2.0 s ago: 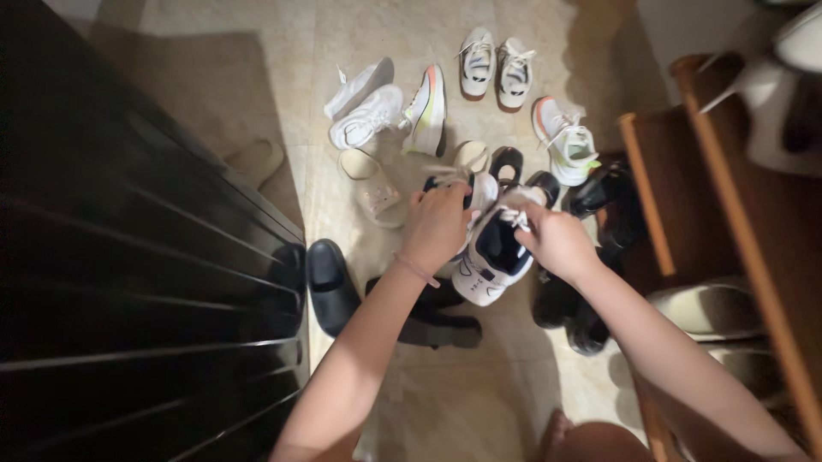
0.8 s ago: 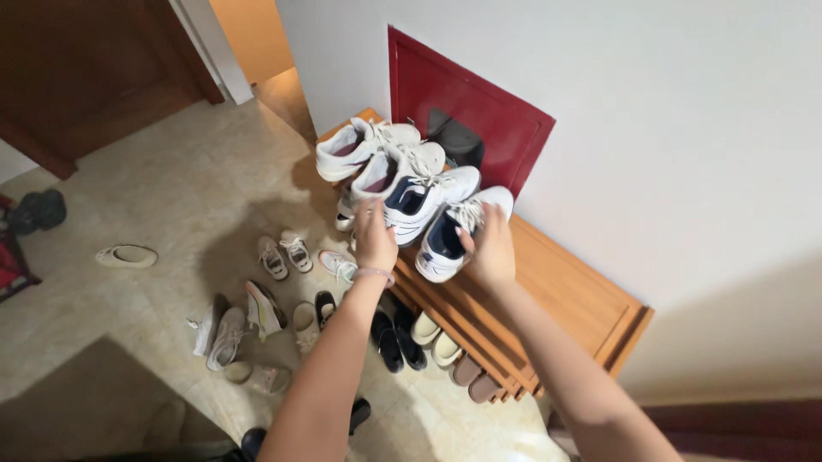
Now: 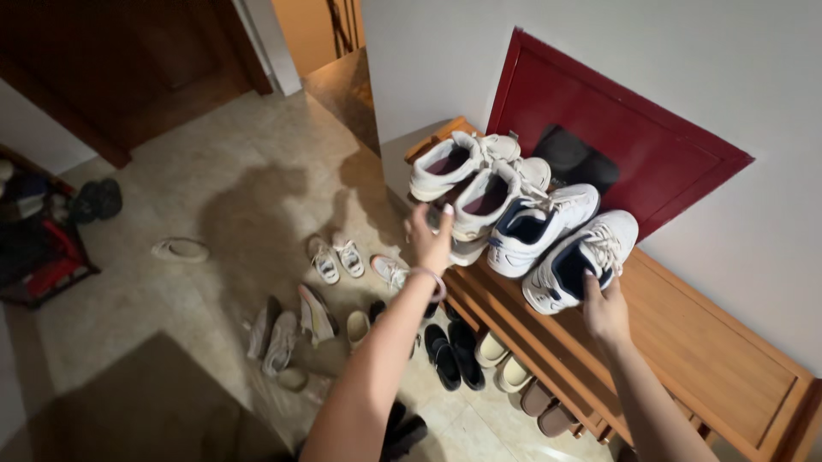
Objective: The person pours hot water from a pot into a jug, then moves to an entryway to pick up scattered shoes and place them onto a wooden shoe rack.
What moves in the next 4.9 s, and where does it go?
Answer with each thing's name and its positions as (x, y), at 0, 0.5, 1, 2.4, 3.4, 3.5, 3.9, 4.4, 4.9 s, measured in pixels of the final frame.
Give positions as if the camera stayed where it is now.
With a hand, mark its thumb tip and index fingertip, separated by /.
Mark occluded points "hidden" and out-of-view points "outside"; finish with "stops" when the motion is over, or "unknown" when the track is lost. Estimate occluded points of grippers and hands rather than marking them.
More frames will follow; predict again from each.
white sneaker with navy lining: (581, 262) (578, 266) (575, 279) (575, 279) (575, 279) (575, 279) (575, 279) (575, 279) (583, 270)
cream sneaker with dark stripes: (322, 259) (322, 259) (322, 259) (323, 261) (299, 309) (308, 304) (484, 184) (672, 337) (648, 309)
cream sneaker with dark stripes: (348, 254) (348, 254) (348, 254) (345, 252) (331, 310) (339, 299) (547, 237) (739, 372) (716, 353)
left hand: (450, 212)/(422, 205) (439, 196)/(423, 185) (317, 244)/(316, 240) (302, 354)/(291, 348) (319, 307)/(307, 294) (318, 285)/(308, 268) (482, 238)/(478, 198) (574, 333)/(562, 285) (549, 311)/(554, 273)
right hand: (589, 275)/(595, 270) (581, 279)/(611, 266) (407, 238)/(411, 204) (338, 285)/(336, 268) (352, 329)/(349, 314) (363, 318)/(358, 302) (566, 321)/(578, 291) (642, 397)/(660, 375) (608, 370)/(638, 346)

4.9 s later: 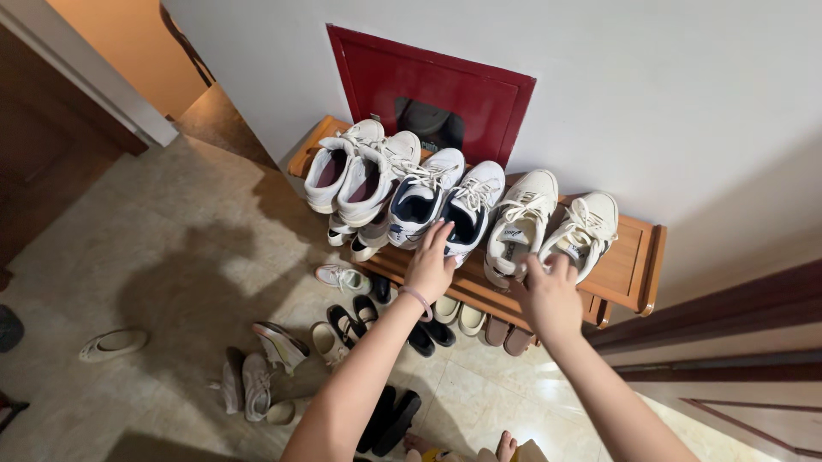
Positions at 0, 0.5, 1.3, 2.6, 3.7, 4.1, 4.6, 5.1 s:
white sneaker with navy lining: (424, 198) (424, 198) (424, 198) (424, 198) (465, 198) (469, 202) (479, 200) (490, 211)
white sneaker with navy lining: (470, 212) (466, 214) (467, 206) (495, 233) (510, 230) (519, 230) (528, 221) (539, 236)
white sneaker with maroon insole: (340, 164) (340, 164) (340, 164) (367, 179) (360, 174) (360, 174) (360, 174) (370, 181)
white sneaker with maroon insole: (376, 177) (376, 177) (376, 177) (410, 191) (400, 185) (400, 185) (400, 185) (416, 194)
cream sneaker with dark stripes: (520, 225) (528, 226) (560, 240) (555, 239) (563, 242) stops
cream sneaker with dark stripes: (579, 239) (588, 251) (623, 251) (627, 256) (628, 259) (629, 258) (629, 267) (629, 267)
left hand: (456, 257)/(448, 223) (530, 282)/(514, 259) (464, 248)/(455, 228) (352, 202)/(353, 174) (478, 279)/(482, 248) (488, 273)/(490, 235) (454, 239)/(451, 216) (354, 192)/(355, 174)
right hand: (512, 286)/(526, 257) (577, 308)/(577, 285) (554, 310)/(573, 268) (571, 301)/(585, 280) (557, 294)/(582, 280) (552, 296)/(583, 279) (479, 256)/(481, 235) (407, 245)/(411, 218)

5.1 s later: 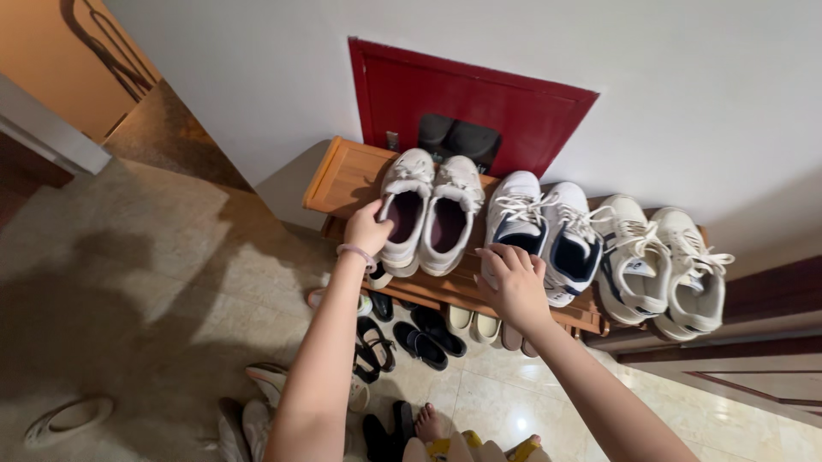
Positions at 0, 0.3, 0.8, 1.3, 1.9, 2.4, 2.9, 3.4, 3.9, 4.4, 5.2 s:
plain white sneaker: (229, 432) (229, 432) (229, 432) (229, 432) (229, 432) (229, 432) (229, 432) (229, 432) (229, 432) (235, 434) (158, 394)
plain white sneaker: (257, 427) (257, 427) (257, 427) (257, 427) (257, 427) (257, 427) (257, 427) (257, 427) (258, 433) (271, 405) (207, 342)
left hand: (391, 221)/(386, 201) (402, 227)/(394, 202) (341, 269)/(336, 263) (304, 456)/(298, 452) outside outside/(331, 461) (327, 455)/(311, 458) outside outside (255, 446)/(236, 459) (211, 402)/(202, 399)
right hand: (477, 280)/(480, 250) (458, 279)/(464, 248) (396, 306)/(382, 293) (370, 343)/(360, 332) (383, 370)/(375, 359) (368, 315)/(355, 299) (341, 351)/(327, 341) (290, 454)/(281, 454) (275, 450)/(268, 442) (296, 404)/(289, 399) (255, 374)/(242, 372)

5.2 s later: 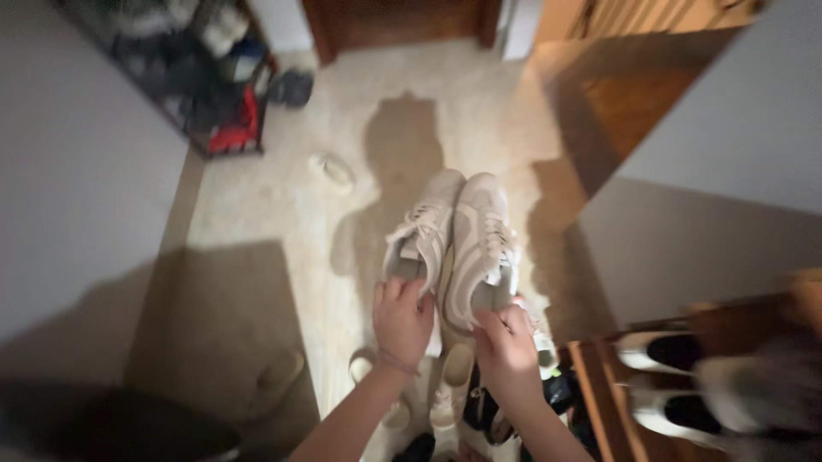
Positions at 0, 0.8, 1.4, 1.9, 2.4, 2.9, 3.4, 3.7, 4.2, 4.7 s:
plain white sneaker: (423, 244) outside outside stops
plain white sneaker: (479, 250) outside outside outside stops
left hand: (425, 296)/(426, 285) outside outside unknown
right hand: (479, 330)/(478, 316) outside outside unknown

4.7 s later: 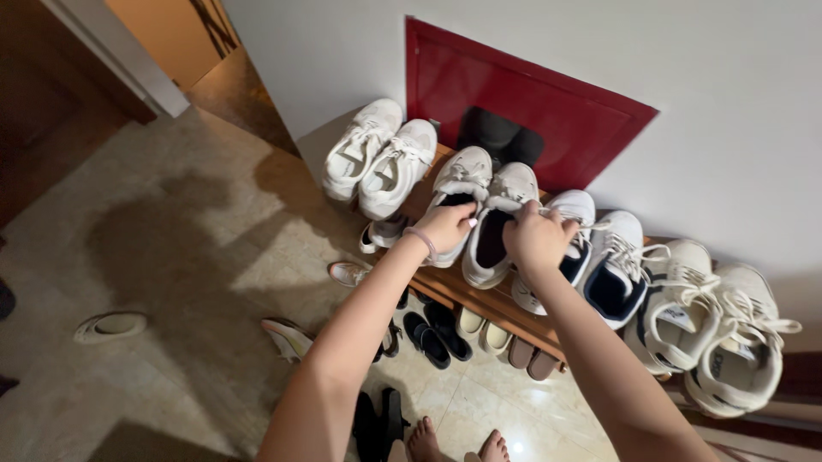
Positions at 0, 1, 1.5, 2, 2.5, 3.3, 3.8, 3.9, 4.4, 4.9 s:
white sneaker with maroon insole: (498, 223) (515, 227) stops
plain white sneaker: (361, 148) (378, 162) (371, 157) (371, 157) hidden hidden hidden hidden hidden hidden
plain white sneaker: (397, 168) (410, 181) (399, 178) (403, 176) hidden hidden hidden hidden hidden hidden
running shoe with orange and lime accents: (288, 339) (288, 339) (288, 339) (288, 339) (288, 339) (288, 339) (303, 318) (311, 308) (340, 308) (390, 300)
running shoe with orange and lime accents: (348, 273) (348, 273) (348, 273) (348, 273) (348, 273) (361, 284) (347, 286) (343, 292) (371, 283) (457, 315)
left hand: (474, 220)/(480, 206) (356, 172)/(365, 159) (308, 185)/(325, 178) (257, 320)/(269, 315) (293, 405)/(291, 401) (315, 366)/(300, 366) (313, 333)/(309, 325) (316, 332)/(311, 323) (331, 343)/(333, 339) (366, 340)/(368, 341)
right hand: (517, 224)/(528, 217) (411, 187)/(424, 160) (400, 182)/(405, 153) (332, 276)/(320, 263) (373, 317)/(372, 303) (382, 295)/(377, 292) (366, 307)/(364, 301) (364, 313)/(365, 305) (397, 329)/(401, 321) (470, 353)/(478, 345)

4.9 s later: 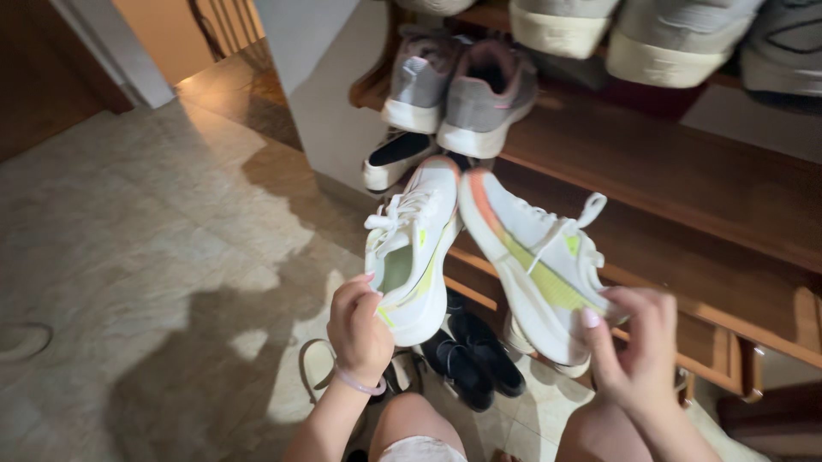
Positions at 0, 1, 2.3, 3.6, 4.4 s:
running shoe with orange and lime accents: (414, 253) (510, 209) (510, 206) (496, 209) (496, 209)
running shoe with orange and lime accents: (537, 267) (568, 229) (580, 244) (586, 309) (586, 309)
black Mary Jane shoe: (358, 356) (358, 356) (358, 356) (358, 356) (370, 371)
left hand: (373, 300)/(378, 291) (503, 232)/(512, 221) (497, 233)/(464, 194) (394, 429)/(382, 420) (369, 433)/(361, 425)
right hand: (587, 315)/(609, 295) (537, 251)/(582, 217) (548, 254)/(595, 220) (454, 408)/(437, 377) (404, 392)/(403, 383)

